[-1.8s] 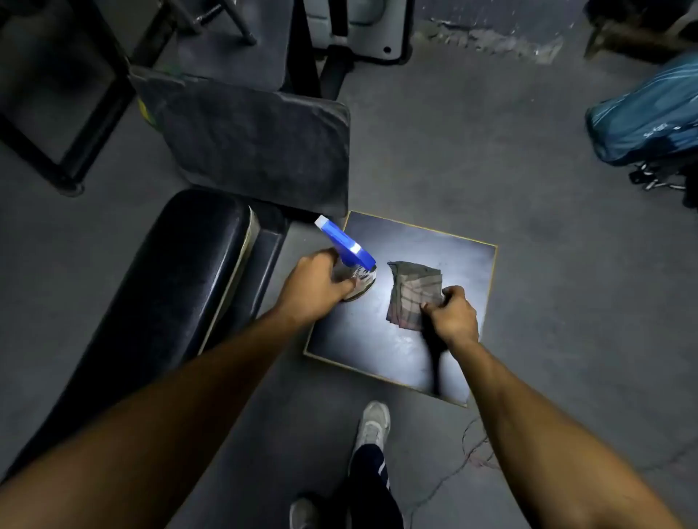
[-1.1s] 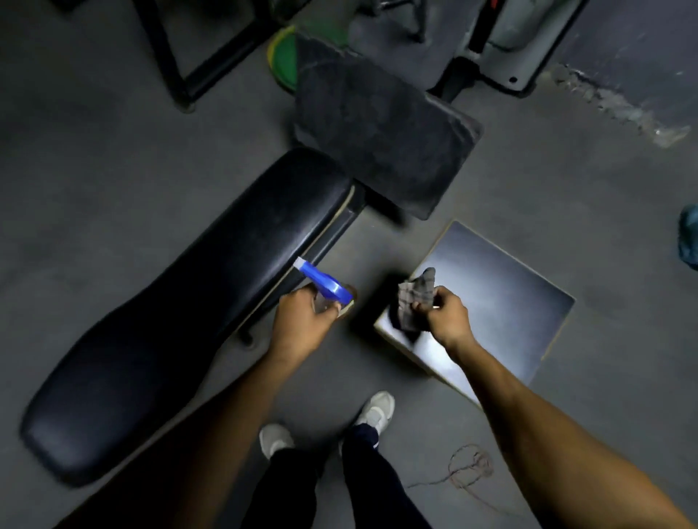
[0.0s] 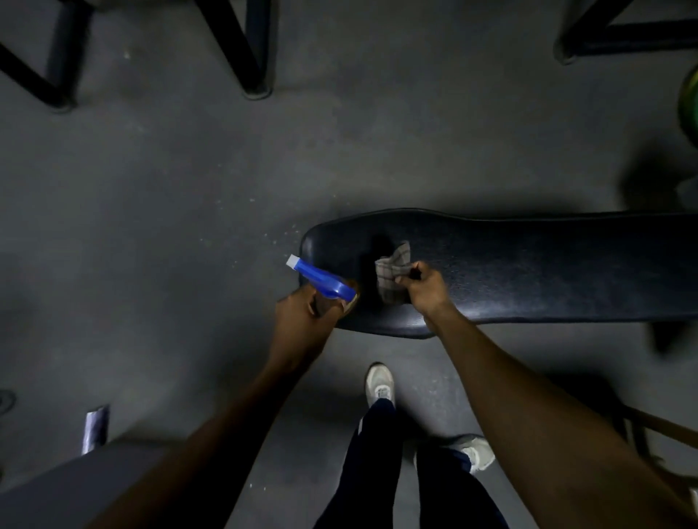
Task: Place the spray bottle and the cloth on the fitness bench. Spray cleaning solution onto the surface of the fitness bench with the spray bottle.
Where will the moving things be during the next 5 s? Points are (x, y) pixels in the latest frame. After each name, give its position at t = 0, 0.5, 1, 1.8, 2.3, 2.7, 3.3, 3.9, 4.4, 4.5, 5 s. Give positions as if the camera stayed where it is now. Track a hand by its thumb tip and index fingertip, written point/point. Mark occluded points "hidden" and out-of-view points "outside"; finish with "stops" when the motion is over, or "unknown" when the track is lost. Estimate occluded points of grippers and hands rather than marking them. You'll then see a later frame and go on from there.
spray bottle with blue nozzle: (333, 294) (362, 270) (598, 263) outside outside outside outside outside (667, 319) (663, 313) (638, 325)
left hand: (343, 304)/(340, 302) (373, 286)/(367, 282) (609, 280)/(598, 262) outside outside (697, 283)/(697, 255) (643, 289)/(677, 251) (640, 295)/(680, 250) (621, 281)/(647, 229) (616, 280)/(641, 227) (613, 281)/(629, 229)
right hand: (398, 281)/(400, 277) (435, 305)/(430, 306) (623, 283)/(626, 276) outside outside outside outside outside (677, 294)/(681, 296) (671, 288)/(677, 289) (639, 299)/(646, 298)

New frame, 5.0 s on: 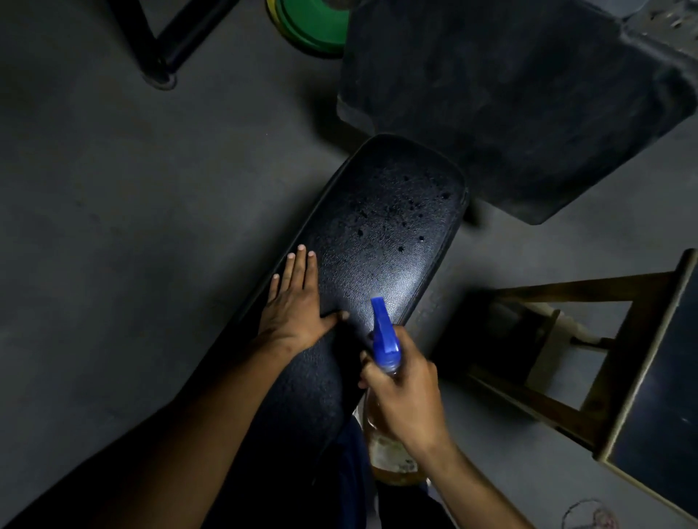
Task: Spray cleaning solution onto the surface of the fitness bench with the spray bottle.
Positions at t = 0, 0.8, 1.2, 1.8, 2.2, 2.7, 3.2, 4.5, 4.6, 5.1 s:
spray bottle with blue nozzle: (389, 396) (425, 470) (410, 478) (441, 508) outside outside outside outside outside outside
left hand: (350, 313)/(307, 250) (332, 378)/(279, 325) (329, 423)/(274, 361) (331, 431)/(276, 360) (323, 432)/(267, 372) (302, 483)/(240, 418) (306, 485)/(242, 421) outside outside outside
right hand: (364, 360)/(370, 346) (391, 430)/(394, 407) (372, 443)/(378, 421) (403, 473)/(406, 447) (400, 499)/(403, 474) (345, 509)/(350, 497) outside/(360, 519) outside outside outside/(148, 528)

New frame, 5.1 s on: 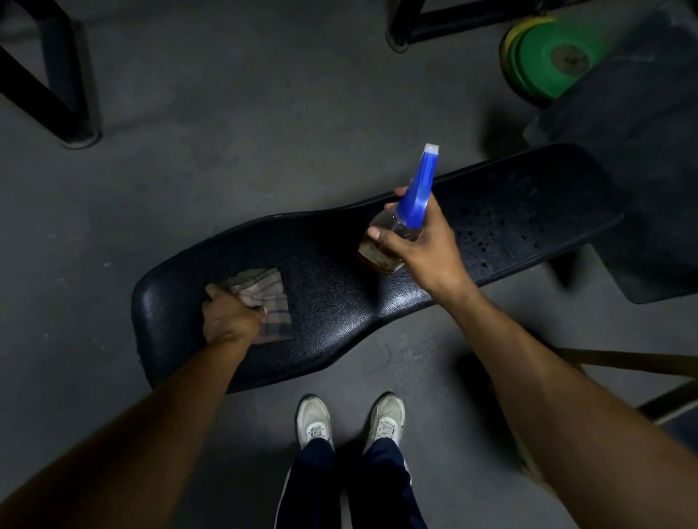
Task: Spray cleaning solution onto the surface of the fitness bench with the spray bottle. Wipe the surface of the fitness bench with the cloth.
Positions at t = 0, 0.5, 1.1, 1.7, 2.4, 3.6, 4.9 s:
folded plaid cloth: (257, 304) (303, 320) (427, 329) (581, 271) (587, 211) (586, 206) (542, 199)
left hand: (266, 306)/(224, 293) (310, 318)/(302, 308) (446, 329)/(443, 317) (618, 264)/(605, 248) (589, 176)/(576, 156) (537, 166)/(524, 142) (504, 153)/(486, 165)
right hand: (370, 233)/(395, 204) (388, 276)/(420, 233) (450, 332)/(449, 323) (642, 273)/(644, 257) (605, 204)/(634, 184) (592, 192)/(607, 179) (551, 185)/(559, 167)

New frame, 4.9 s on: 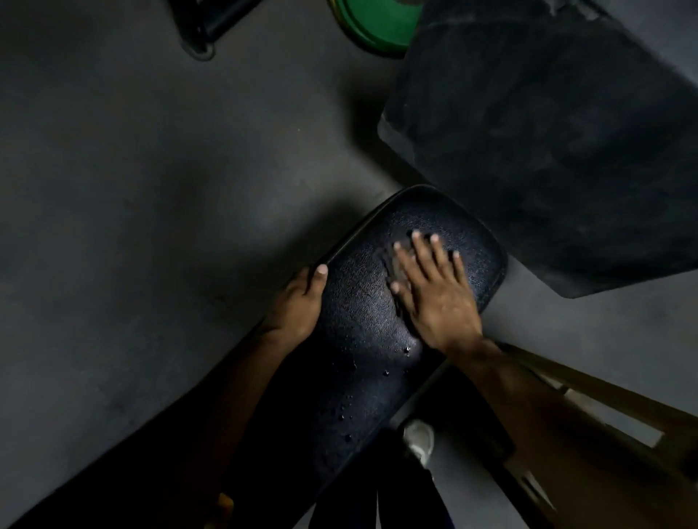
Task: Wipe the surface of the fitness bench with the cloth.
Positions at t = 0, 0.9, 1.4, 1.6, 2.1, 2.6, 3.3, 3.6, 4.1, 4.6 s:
folded plaid cloth: (406, 273) (390, 337) (428, 307) (359, 391) (353, 308) (348, 335) (342, 405) (280, 413) (340, 419) (305, 504)
left hand: (319, 269)/(315, 271) (340, 341)/(305, 305) (347, 386)/(302, 347) (336, 407)/(291, 368) (324, 427)/(284, 388) (321, 444)/(283, 398) (328, 496)/(273, 458) (321, 519)/(268, 484) outside/(268, 494) outside/(265, 525)
right hand: (398, 283)/(402, 244) (366, 355)/(361, 307) (400, 315)/(401, 275) (347, 406)/(332, 362) (337, 316)/(337, 276) (345, 344)/(331, 302) (345, 410)/(322, 370) (284, 412)/(265, 369) (341, 415)/(321, 377) (325, 490)/(294, 458)

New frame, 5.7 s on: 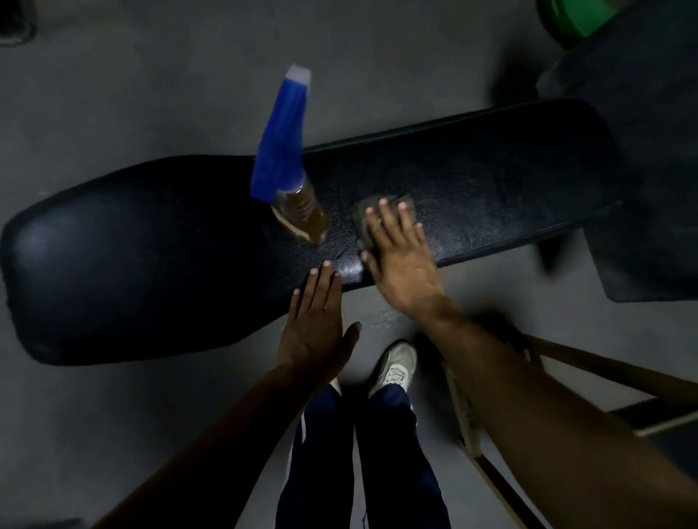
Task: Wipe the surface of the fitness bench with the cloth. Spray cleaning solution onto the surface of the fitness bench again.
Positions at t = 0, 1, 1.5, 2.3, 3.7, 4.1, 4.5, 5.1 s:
spray bottle with blue nozzle: (291, 185) (291, 185) (291, 185) (291, 185) (379, 350) (386, 421) (336, 445) (344, 379)
folded plaid cloth: (384, 224) (478, 203) (450, 184) (471, 189) stops
left hand: (359, 320)/(334, 269) (422, 283)/(394, 234) (421, 290)/(394, 240) (305, 338)/(255, 283) (344, 371)/(328, 338) (277, 378)/(257, 352) (232, 364)/(192, 322) (209, 343)/(159, 306)
right hand: (368, 249)/(375, 207) (477, 227)/(478, 191) (460, 215)/(459, 175) (315, 238)/(343, 157) (350, 313)/(352, 291) (349, 390)/(350, 384) (288, 430)/(293, 421) (297, 356)/(299, 353)

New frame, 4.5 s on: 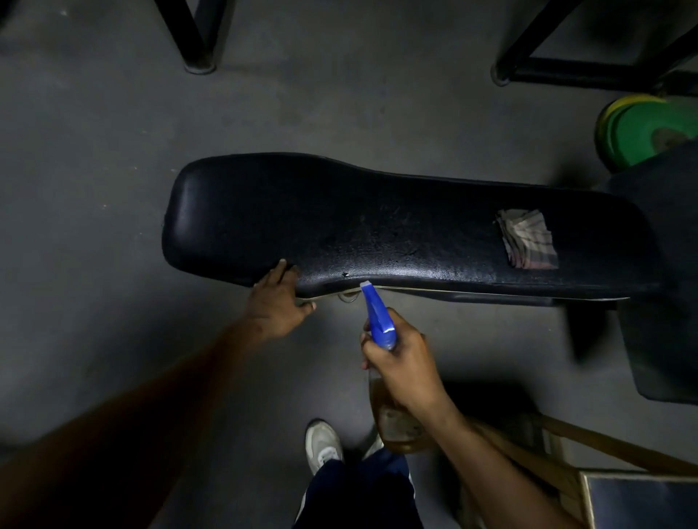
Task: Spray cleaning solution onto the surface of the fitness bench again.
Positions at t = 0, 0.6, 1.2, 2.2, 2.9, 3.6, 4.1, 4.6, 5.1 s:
spray bottle with blue nozzle: (390, 373) (409, 326) (406, 287) (336, 310) (280, 273) (251, 275) (275, 296) (318, 336) (394, 315)
left hand: (314, 301)/(293, 262) (300, 281)/(274, 242) (301, 273)/(269, 239) (247, 261)/(218, 229) (231, 271)/(200, 231) (211, 272)/(177, 240) (210, 273)/(178, 241) (230, 270)/(195, 236) (308, 265)/(281, 224)
right hand: (363, 340)/(367, 336) (382, 291)/(385, 288) (379, 249)/(383, 246) (297, 285)/(303, 279) (239, 242)/(244, 239) (203, 251)/(212, 250) (236, 273)/(238, 268) (279, 312)/(281, 306) (364, 287)/(370, 269)

